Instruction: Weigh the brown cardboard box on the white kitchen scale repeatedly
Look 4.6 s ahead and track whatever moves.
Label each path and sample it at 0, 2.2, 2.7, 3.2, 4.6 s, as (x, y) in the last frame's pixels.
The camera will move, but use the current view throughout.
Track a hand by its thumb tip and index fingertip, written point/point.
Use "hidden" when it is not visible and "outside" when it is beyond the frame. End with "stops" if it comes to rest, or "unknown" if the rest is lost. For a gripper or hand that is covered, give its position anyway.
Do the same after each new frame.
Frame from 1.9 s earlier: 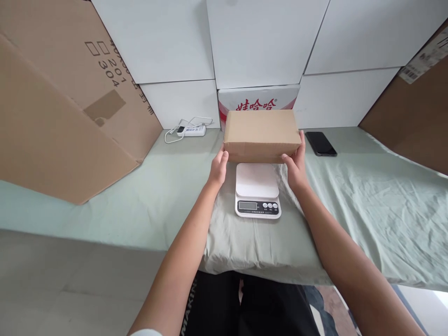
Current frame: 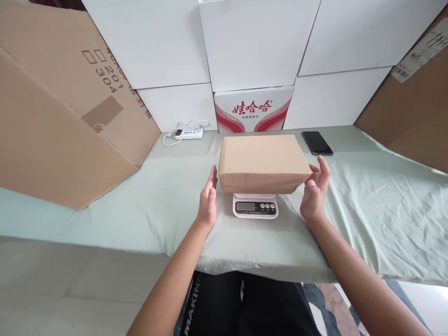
small brown cardboard box: (264, 163) (264, 163) (257, 145) (263, 131) (265, 163)
left hand: (211, 185)/(215, 166) (208, 150)/(216, 145) unknown
right hand: (305, 181)/(315, 157) (286, 153)/(293, 133) (279, 152)/(285, 135) (288, 156)/(307, 126) (298, 179)/(310, 157)

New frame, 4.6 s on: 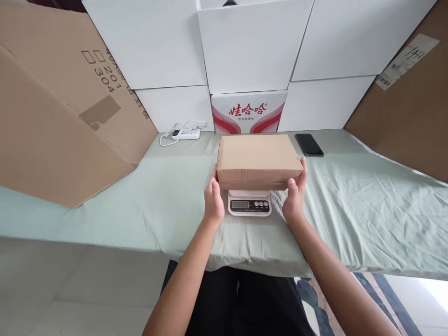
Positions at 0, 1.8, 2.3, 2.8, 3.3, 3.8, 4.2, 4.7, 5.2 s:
small brown cardboard box: (258, 162) (273, 125) (251, 141) (250, 146) (249, 145) (251, 133) (254, 158) (256, 162) (255, 162)
left hand: (211, 179)/(218, 163) (215, 149)/(226, 138) (216, 149)/(221, 143) (199, 149)/(206, 143) (216, 147)/(226, 145) (213, 148)/(222, 138) (203, 177)/(218, 162) (210, 180)/(221, 165) (190, 177)/(194, 155)

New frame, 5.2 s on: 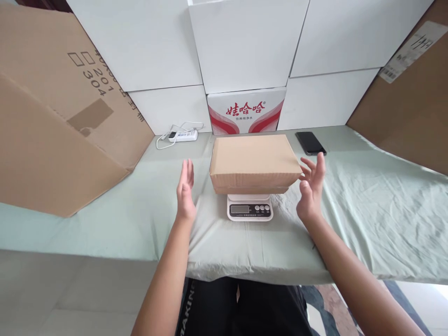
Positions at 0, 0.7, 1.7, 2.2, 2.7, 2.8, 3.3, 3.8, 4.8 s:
small brown cardboard box: (255, 164) (254, 165) (248, 142) (250, 146) (249, 145) (249, 145) (255, 144) (255, 163) (256, 163)
left hand: (186, 183)/(190, 158) (209, 183)/(220, 166) (210, 145)/(221, 145) (202, 147)/(205, 144) (209, 148)/(225, 146) (210, 148)/(226, 147) (206, 157)/(224, 148) (202, 183)/(226, 170) (207, 182)/(226, 169)
right hand: (299, 182)/(316, 153) (297, 178)/(298, 155) (274, 146)/(276, 133) (279, 148)/(285, 131) (277, 150)/(277, 135) (275, 149)/(276, 136) (291, 157)/(295, 132) (289, 180)/(295, 154) (290, 181)/(295, 156)

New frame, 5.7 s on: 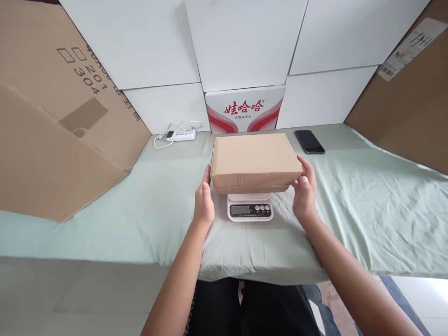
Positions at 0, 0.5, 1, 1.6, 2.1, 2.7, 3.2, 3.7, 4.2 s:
small brown cardboard box: (255, 163) (258, 146) (247, 143) (247, 144) (247, 144) (248, 145) (248, 144) (250, 143) (259, 148)
right hand: (299, 175)/(296, 157) (302, 157)/(300, 136) unknown

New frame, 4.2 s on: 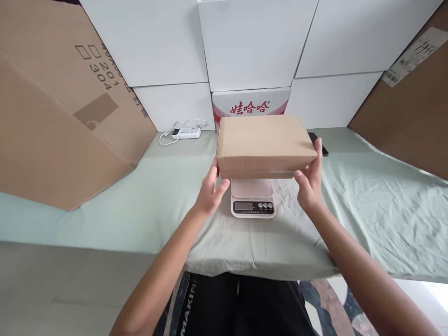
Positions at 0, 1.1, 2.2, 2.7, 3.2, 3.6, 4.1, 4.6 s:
small brown cardboard box: (265, 147) (260, 162) (260, 162) (261, 162) (260, 152) (260, 137) (254, 144) (253, 145)
left hand: (230, 176)/(225, 149) (216, 186)/(209, 163) (204, 175)/(215, 170) (210, 176)/(216, 177) (211, 160)/(221, 155) (221, 142)/(230, 142) (211, 148)/(219, 145) (221, 147)/(229, 151)
right hand: (291, 173)/(315, 138) (304, 182)/(320, 155) (313, 173)/(315, 150) (308, 174)/(308, 151) (300, 172)/(301, 146) (278, 150)/(293, 128) (281, 155)/(291, 138) (274, 155)/(274, 145)

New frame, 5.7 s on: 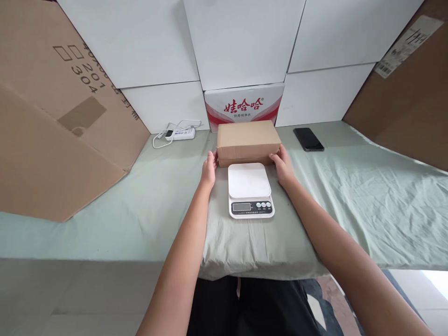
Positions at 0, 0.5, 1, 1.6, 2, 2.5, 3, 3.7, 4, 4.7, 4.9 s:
small brown cardboard box: (249, 143) (248, 143) (253, 136) (253, 164) (257, 161) (258, 161) (257, 162) (252, 130) (248, 143) stops
left hand: (208, 147)/(221, 147) (212, 148)/(222, 146) (214, 154)/(220, 140) (207, 189)/(219, 172) (214, 190)/(219, 169) (215, 188)/(220, 168) (211, 190)/(215, 168) (214, 144)/(220, 139) (217, 151)/(221, 149) (200, 149)/(207, 146) (206, 149)/(212, 147)
right hand: (268, 155)/(269, 143) (267, 155)/(271, 138) (269, 157)/(283, 129) (276, 195)/(297, 160) (278, 185)/(297, 154) (279, 186)/(297, 154) (287, 186)/(306, 152) (277, 146)/(293, 119) (267, 153)/(277, 133) (281, 151)/(290, 135) (277, 153)/(282, 136)

